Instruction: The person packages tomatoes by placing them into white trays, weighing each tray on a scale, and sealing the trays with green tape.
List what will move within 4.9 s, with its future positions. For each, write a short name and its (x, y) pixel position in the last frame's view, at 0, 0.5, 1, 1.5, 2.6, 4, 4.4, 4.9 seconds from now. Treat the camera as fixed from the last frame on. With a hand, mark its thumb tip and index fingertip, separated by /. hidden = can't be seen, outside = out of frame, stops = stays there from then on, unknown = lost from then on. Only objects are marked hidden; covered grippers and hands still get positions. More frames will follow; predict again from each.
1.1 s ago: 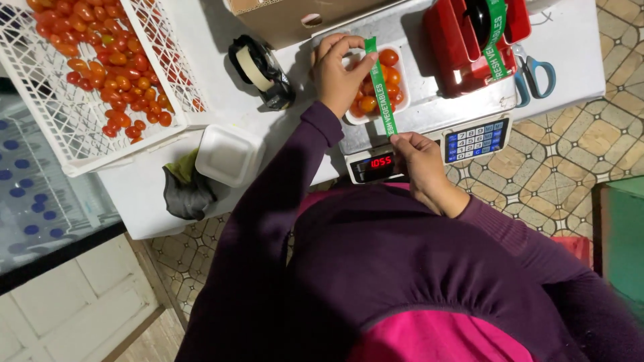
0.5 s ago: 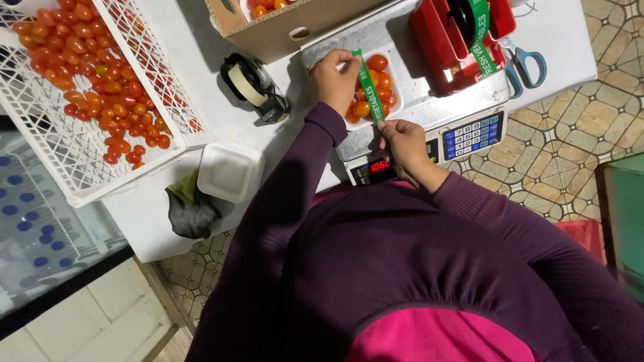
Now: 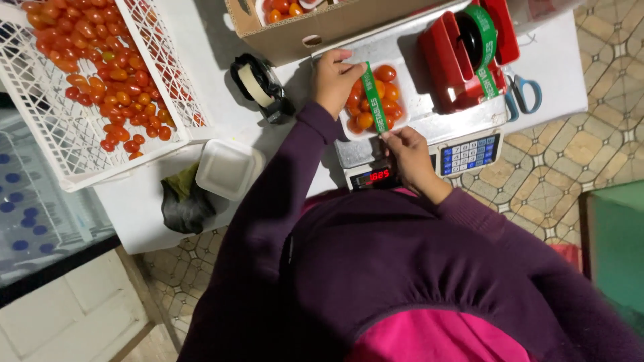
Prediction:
white tray of tomatoes: (373, 100) (399, 132) (341, 160) (308, 188) (253, 176) stops
strip of green printed tape: (374, 99) (394, 137) (338, 160) (306, 183) (251, 177) stops
stack of empty white trays: (227, 169) (227, 169) (227, 169) (231, 172) (130, 223) stops
white tray of tomatoes: hidden hidden hidden hidden hidden outside (381, 96) (382, 96)
left hand: (365, 65)/(354, 56) (367, 112)/(389, 121) (314, 149)/(338, 151) (240, 177)/(270, 175) (124, 246)/(147, 244) (159, 147)/(169, 146) (215, 161)/(184, 161) (447, 143)/(443, 124)
right hand: (385, 134)/(388, 140) (439, 144)/(440, 146) (361, 157)/(354, 141) (312, 178)/(314, 157) (269, 119)/(277, 115) outside (383, 108)/(407, 76) (506, 86)/(511, 81)

